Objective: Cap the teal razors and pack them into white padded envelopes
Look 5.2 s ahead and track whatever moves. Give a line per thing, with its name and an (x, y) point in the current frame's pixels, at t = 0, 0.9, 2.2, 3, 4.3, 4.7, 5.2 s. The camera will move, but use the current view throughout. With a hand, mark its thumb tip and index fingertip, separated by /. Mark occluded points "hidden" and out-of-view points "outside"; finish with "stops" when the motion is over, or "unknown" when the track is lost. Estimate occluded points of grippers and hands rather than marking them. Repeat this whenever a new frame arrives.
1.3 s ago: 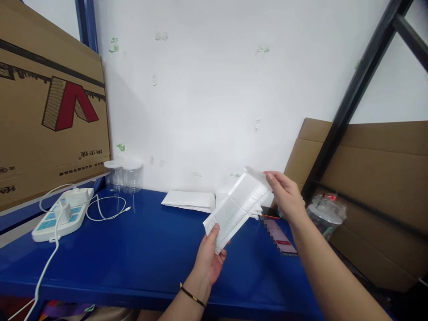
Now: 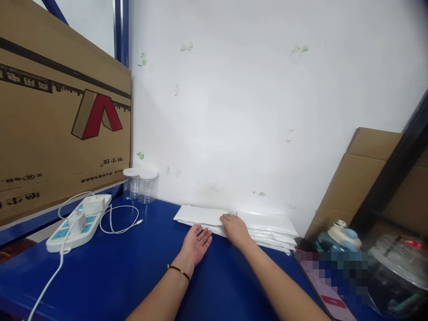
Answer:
white padded envelope: (266, 222) (223, 230) (168, 244) stops
bunch of teal razors: hidden (258, 276) (250, 271) (243, 269) stops
left hand: (201, 225)/(203, 227) (225, 213)/(217, 205) (241, 264)/(239, 261) (233, 252)/(229, 251) (221, 243)/(222, 245) (231, 258)/(229, 259) (232, 253)/(228, 245)
right hand: (226, 228)/(218, 217) (256, 291)/(252, 249) (264, 263)/(259, 258) (260, 254)/(256, 254) (262, 251)/(263, 255) (252, 262)/(253, 262) (262, 251)/(261, 254)

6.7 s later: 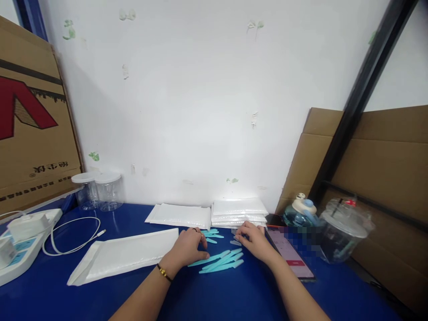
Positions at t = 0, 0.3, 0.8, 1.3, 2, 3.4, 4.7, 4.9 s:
bunch of teal razors: (217, 257) (217, 256) (218, 254) (218, 256) (215, 249) (213, 241) stops
left hand: (209, 255)/(206, 248) (208, 253)/(206, 253) (197, 236)/(198, 235) (214, 257)/(212, 258) (204, 246)/(202, 242) (203, 248)/(201, 249) (207, 238)/(203, 246) (207, 238)/(204, 247)
right hand: (237, 234)/(237, 239) (227, 247)/(226, 245) (237, 234)/(237, 235) (237, 251)/(237, 250) (240, 248)/(241, 247) (249, 257)/(250, 254) (244, 249)/(240, 251) (237, 238)/(236, 242)

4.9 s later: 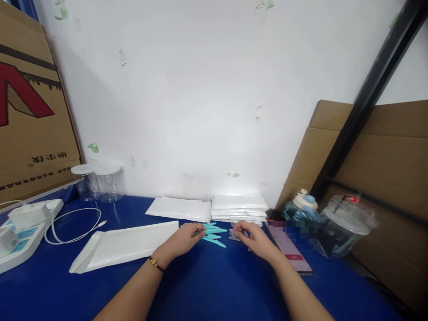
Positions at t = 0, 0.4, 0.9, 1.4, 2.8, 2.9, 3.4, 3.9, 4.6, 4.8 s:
bunch of teal razors: (213, 235) (213, 234) (207, 235) (211, 234) (210, 239) (211, 239) (212, 242) (214, 244) stops
left hand: (206, 231)/(203, 240) (206, 233)/(202, 241) (213, 246)/(210, 253) (206, 241)/(210, 234) (210, 246)/(209, 247) (211, 248)/(210, 249) (203, 233)/(203, 233) (208, 239)/(207, 243) (196, 234)/(196, 233) (196, 235)/(195, 236)
right hand: (236, 232)/(235, 236) (233, 230)/(233, 235) (232, 248)/(230, 249) (253, 249)/(248, 249) (230, 247)/(230, 250) (228, 249)/(229, 252) (239, 240)/(238, 239) (234, 240)/(234, 245) (239, 234)/(239, 236) (237, 235)/(236, 239)

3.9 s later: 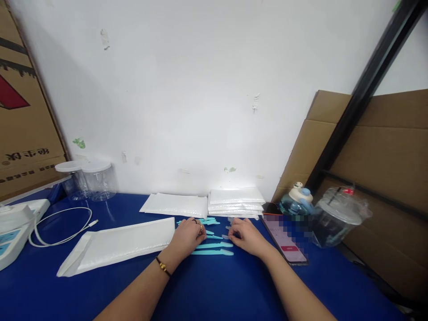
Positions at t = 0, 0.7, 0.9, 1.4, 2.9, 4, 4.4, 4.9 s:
left hand: (205, 235)/(203, 239) (193, 230)/(193, 229) (192, 231)/(192, 233) (199, 235)/(198, 237) (202, 228)/(200, 235) (201, 230)/(198, 236) (205, 230)/(202, 237) (209, 233)/(210, 232)
right hand: (231, 235)/(232, 240) (236, 229)/(236, 230) (234, 230)/(233, 233) (228, 234)/(228, 237) (233, 231)/(233, 235) (240, 231)/(239, 235) (225, 231)/(225, 235) (224, 229)/(222, 233)

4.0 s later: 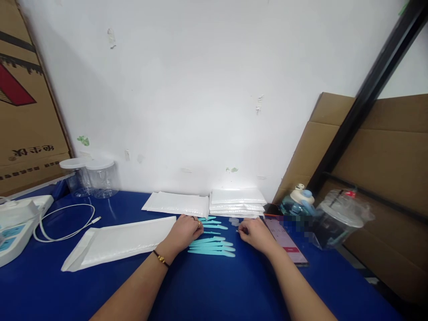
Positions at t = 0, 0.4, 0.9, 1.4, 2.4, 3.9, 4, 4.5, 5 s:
clear plastic razor caps: (235, 221) (235, 221) (235, 222) (234, 222) hidden hidden hidden (232, 225) (223, 228)
left hand: (202, 230)/(200, 235) (206, 229)/(203, 236) (210, 232)/(211, 231) (207, 230)/(208, 227) (205, 231)/(204, 232) (204, 228)/(205, 232) (204, 227)/(204, 231) (198, 224)/(198, 231) (201, 224)/(201, 230)
right hand: (241, 231)/(240, 235) (227, 230)/(226, 235) (226, 228)/(224, 233) (239, 225)/(237, 227) (225, 233)/(224, 234) (227, 230)/(226, 232) (230, 226)/(229, 229) (233, 223)/(234, 228) (226, 226)/(226, 229)

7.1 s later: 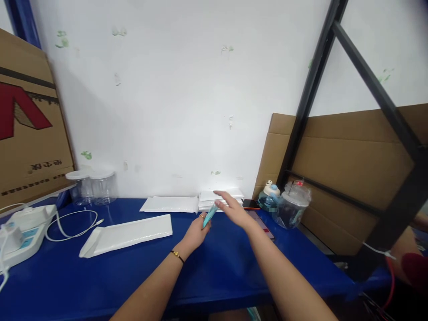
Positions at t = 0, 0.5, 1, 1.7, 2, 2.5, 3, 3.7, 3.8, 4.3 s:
white padded envelope: (128, 235) (128, 235) (128, 235) (156, 220) (184, 215) (186, 221) (195, 215) (187, 217) (187, 218) (188, 213)
bunch of teal razors: (209, 216) (207, 233) (214, 242) (202, 224) (197, 217) (219, 226) (213, 176) (203, 184) (204, 186) hidden
left hand: (210, 223)/(211, 223) (218, 233)/(212, 237) (222, 277)/(217, 259) (132, 223)/(132, 222) (171, 203)/(174, 193) (197, 206)/(176, 185) (205, 214)/(182, 190) (197, 215)/(175, 190) stops
right hand: (216, 202)/(213, 193) (197, 213)/(195, 218) (207, 234)/(209, 245) unknown

